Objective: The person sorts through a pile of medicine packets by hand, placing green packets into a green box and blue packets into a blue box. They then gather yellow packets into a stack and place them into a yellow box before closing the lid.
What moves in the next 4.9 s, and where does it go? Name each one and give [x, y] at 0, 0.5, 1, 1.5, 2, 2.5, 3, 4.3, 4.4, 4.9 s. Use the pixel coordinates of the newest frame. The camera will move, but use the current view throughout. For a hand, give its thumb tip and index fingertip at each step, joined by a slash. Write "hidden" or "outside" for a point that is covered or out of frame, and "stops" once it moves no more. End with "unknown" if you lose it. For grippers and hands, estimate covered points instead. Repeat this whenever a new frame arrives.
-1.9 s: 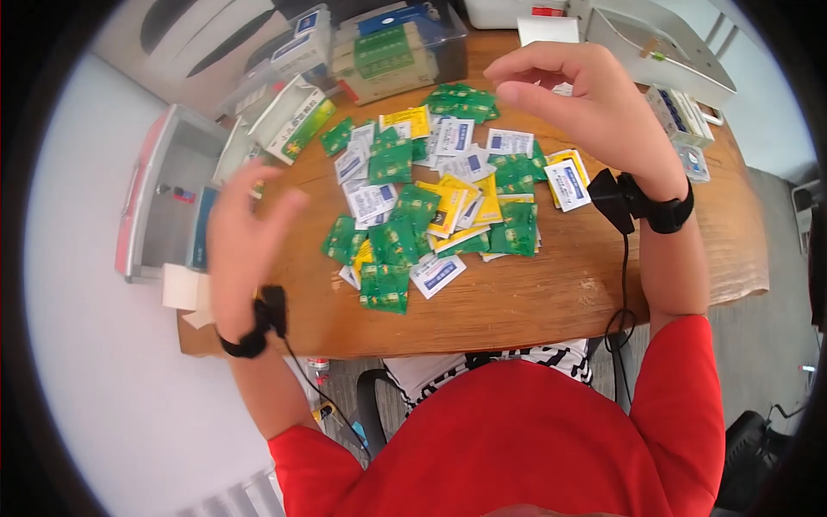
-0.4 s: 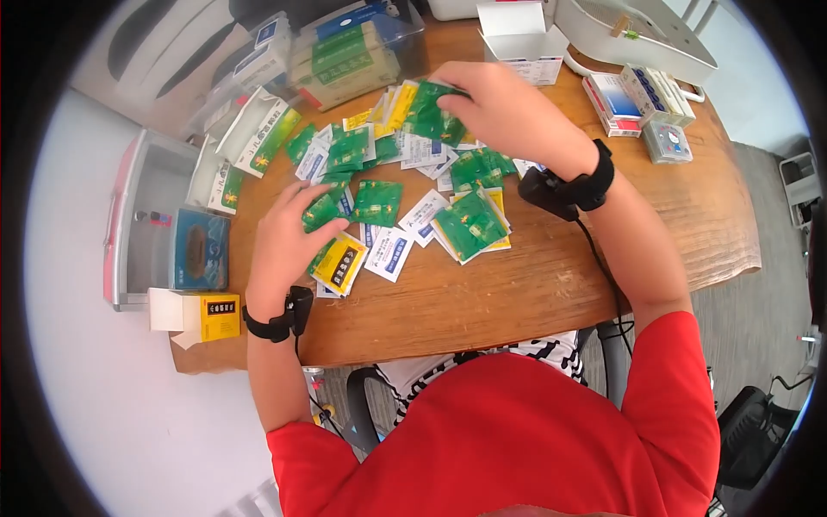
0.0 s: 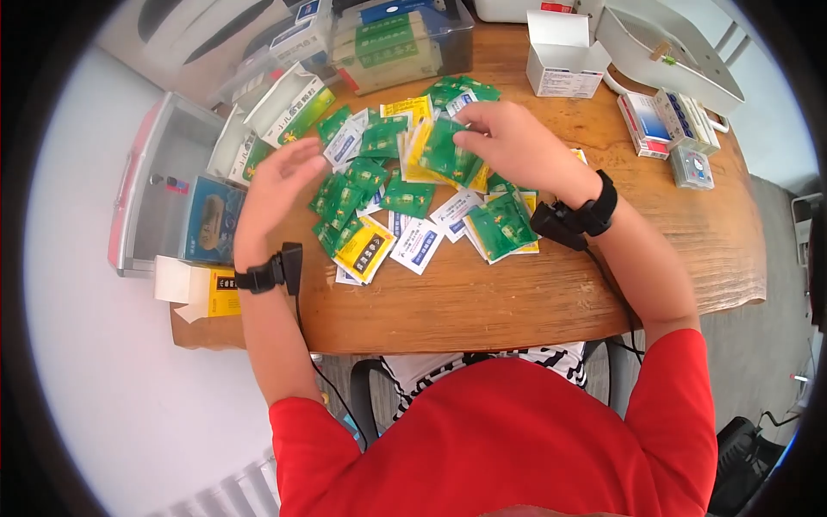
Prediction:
bunch of green packets: [501, 225] [501, 225] [497, 223] [499, 204] [506, 176] [443, 241] [443, 241] [384, 137] stops
bunch of green packets: [339, 196] [339, 196] [339, 196] [348, 191] [333, 201] [306, 181] [310, 196] [334, 228] [333, 227] [337, 199]
handful of yellow and green packets: [442, 153] [444, 183] stops
left hand: [318, 162]/[315, 140] [265, 151]/[274, 149] [319, 169]/[321, 161] [335, 207]/[330, 174] [332, 200]/[324, 185] [303, 181]/[310, 158] [311, 197]/[317, 174] [339, 242]/[331, 195] [338, 246]/[331, 199] [345, 214]/[331, 177]
right hand: [460, 137]/[459, 128] [493, 147]/[492, 124] [512, 230]/[498, 197] [505, 222]/[495, 187] [507, 180]/[507, 160] [456, 246]/[454, 221] [456, 257]/[421, 206] [383, 148]/[394, 121] [382, 146]/[386, 117] [386, 146]/[382, 118]

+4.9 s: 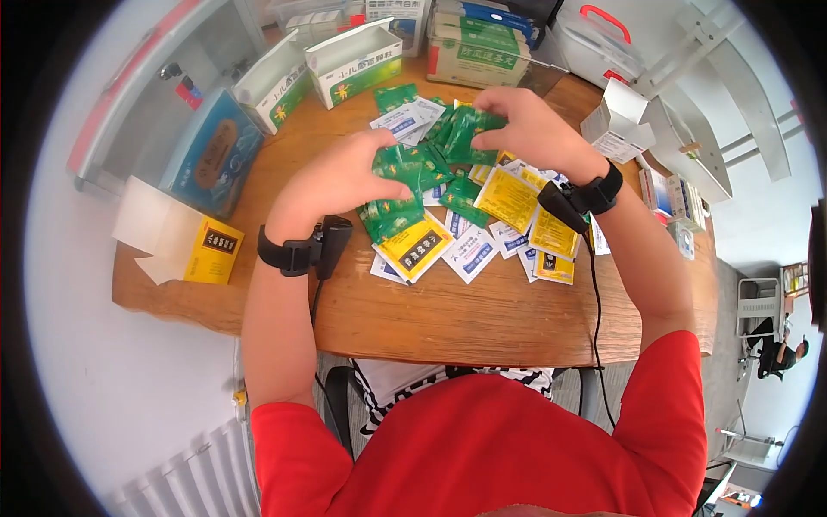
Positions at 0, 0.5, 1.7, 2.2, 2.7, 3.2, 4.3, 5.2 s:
green and white medicine box: [354, 63] [354, 63] [359, 59] [491, 92] [564, 187] [557, 169] [555, 181] [553, 184]
bunch of green packets: [468, 134] [437, 145] [628, 122] [644, 131] [602, 127] [571, 156] hidden hidden
bunch of green packets: [398, 178] [405, 157] hidden hidden hidden hidden hidden hidden
left hand: [402, 198]/[390, 152] [411, 111]/[420, 131] [341, 82]/[327, 53] [449, 114]/[441, 57] [540, 186]/[534, 144] [526, 179]/[529, 132] [532, 164]/[529, 154] [522, 162]/[530, 155]
right hand: [475, 145]/[473, 115] [446, 134]/[431, 137] [654, 120]/[622, 109] [671, 130]/[631, 104] [610, 140]/[595, 113] [579, 175]/[573, 135] [582, 184]/[579, 169] [585, 183]/[575, 185]

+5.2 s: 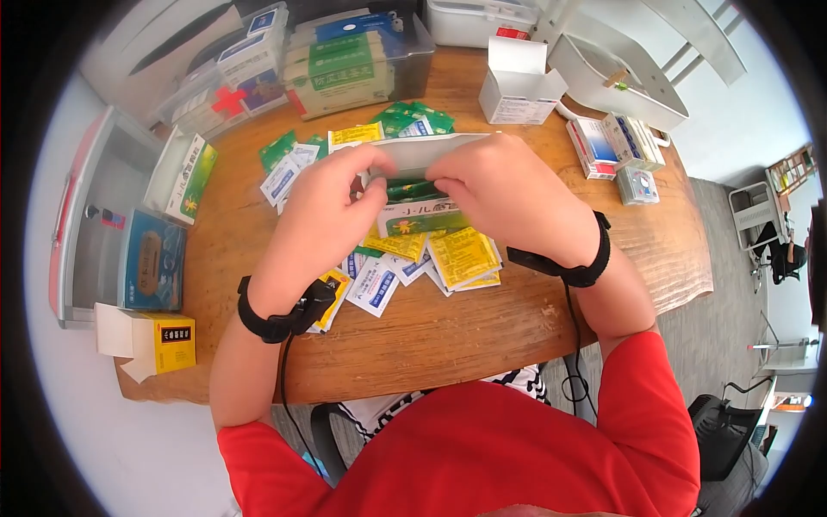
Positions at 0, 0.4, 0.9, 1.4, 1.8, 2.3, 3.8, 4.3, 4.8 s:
green and white medicine box: [426, 191] [424, 193] [417, 197] [419, 145] [239, 140] [226, 158] [238, 155] [276, 166] [295, 186]
bunch of green packets: [413, 119] [413, 119] [413, 119] [413, 119] [413, 119] [413, 119] [434, 87] [387, 42] [303, 153]
left hand: [377, 185]/[385, 172] [382, 195]/[384, 189] [387, 210]/[371, 201] [376, 198]/[361, 160] [219, 192]/[201, 165] [217, 196]/[199, 180] [229, 195]/[210, 178] [257, 209]/[239, 178] [271, 228]/[257, 192]
right hand: [453, 179]/[446, 185] [448, 189]/[437, 190] [442, 190]/[444, 187] [515, 101]/[523, 105] [487, 148]/[497, 141] [440, 138]/[446, 122] [425, 81]/[425, 88] [372, 32]/[367, 29] [301, 165]/[298, 144]

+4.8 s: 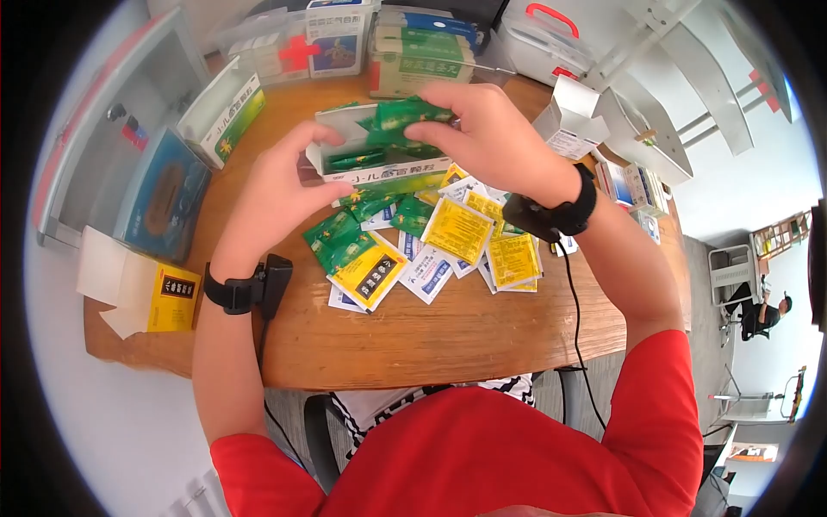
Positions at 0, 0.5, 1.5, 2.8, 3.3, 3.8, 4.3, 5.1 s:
green and white medicine box: [382, 153] [380, 150] [377, 151] [351, 119] [339, 114] [355, 133] [354, 137] [338, 123]
bunch of green packets: [408, 123] [411, 141] [396, 145] hidden hidden hidden hidden hidden
small bunch of green packets: [337, 240] [337, 240] [337, 240] [331, 241] [322, 232] [379, 109] hidden hidden
left hand: [343, 188]/[337, 147] [347, 187]/[338, 146] [345, 192]/[339, 150] [319, 160]/[306, 122] [310, 154]/[295, 116] [318, 169]/[310, 129] [322, 171]/[314, 130] [306, 162]/[298, 120]
right hand: [417, 132]/[414, 111] [432, 141]/[425, 127] [435, 135]/[410, 129] [366, 247]/[357, 234] [354, 257]/[340, 250] [402, 105]/[378, 100] [408, 133]/[391, 132] [404, 113]/[396, 93]

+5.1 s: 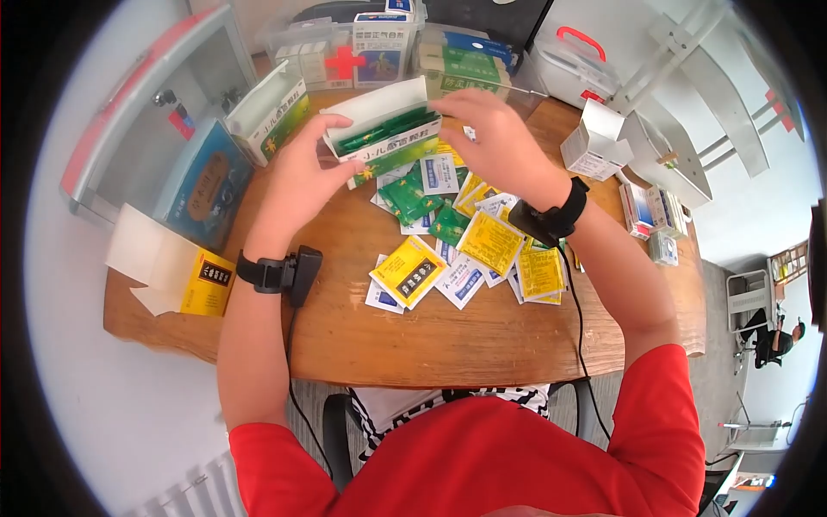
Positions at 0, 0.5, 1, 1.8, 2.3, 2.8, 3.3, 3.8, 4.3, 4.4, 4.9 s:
green and white medicine box: [385, 133] [388, 141] [388, 143] [392, 148] [391, 148] [393, 147] [391, 149] stops
left hand: [353, 167]/[348, 127] [356, 147]/[357, 104] [363, 151]/[365, 123] [362, 159]/[371, 135] [363, 155]/[370, 136] [363, 159]/[373, 139] [356, 152]/[372, 142] [358, 157]/[373, 145] [368, 179]/[376, 140] [367, 178]/[371, 134] [362, 176]/[355, 130]
right hand: [448, 129]/[442, 110] [440, 144]/[429, 127] [444, 130]/[439, 120] [437, 123]/[431, 117] [438, 116]/[435, 110] [440, 118]/[435, 113] [441, 125]/[439, 122] [437, 135]/[433, 129] [423, 146]/[422, 131] stops

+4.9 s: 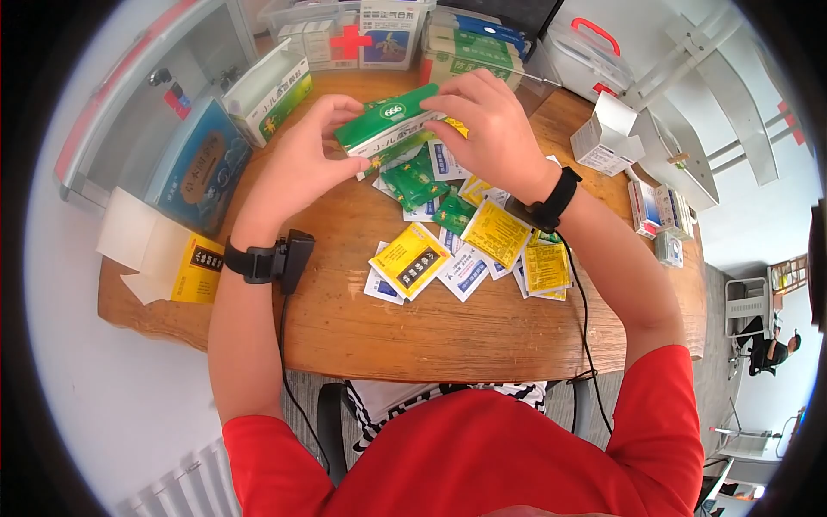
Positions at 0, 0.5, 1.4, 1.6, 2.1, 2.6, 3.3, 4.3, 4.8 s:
green and white medicine box: [390, 128] [393, 129] [395, 128] [402, 130] [411, 135] [411, 140] [413, 143] [415, 144] [420, 148]
left hand: [365, 158]/[359, 110] [363, 166]/[378, 121] [362, 160]/[364, 109] [363, 156]/[369, 104] [368, 142]/[353, 106] [371, 135]/[362, 115] [370, 128]/[367, 130] [379, 147]/[367, 115] [384, 152]/[365, 126]
right hand: [434, 126]/[431, 109] [427, 131]/[422, 119] [452, 108]/[457, 87] [438, 117]/[439, 86] [431, 140]/[429, 116] [425, 145]/[432, 125] [433, 140]/[435, 126] [438, 145]/[434, 123] [445, 131]/[443, 119]

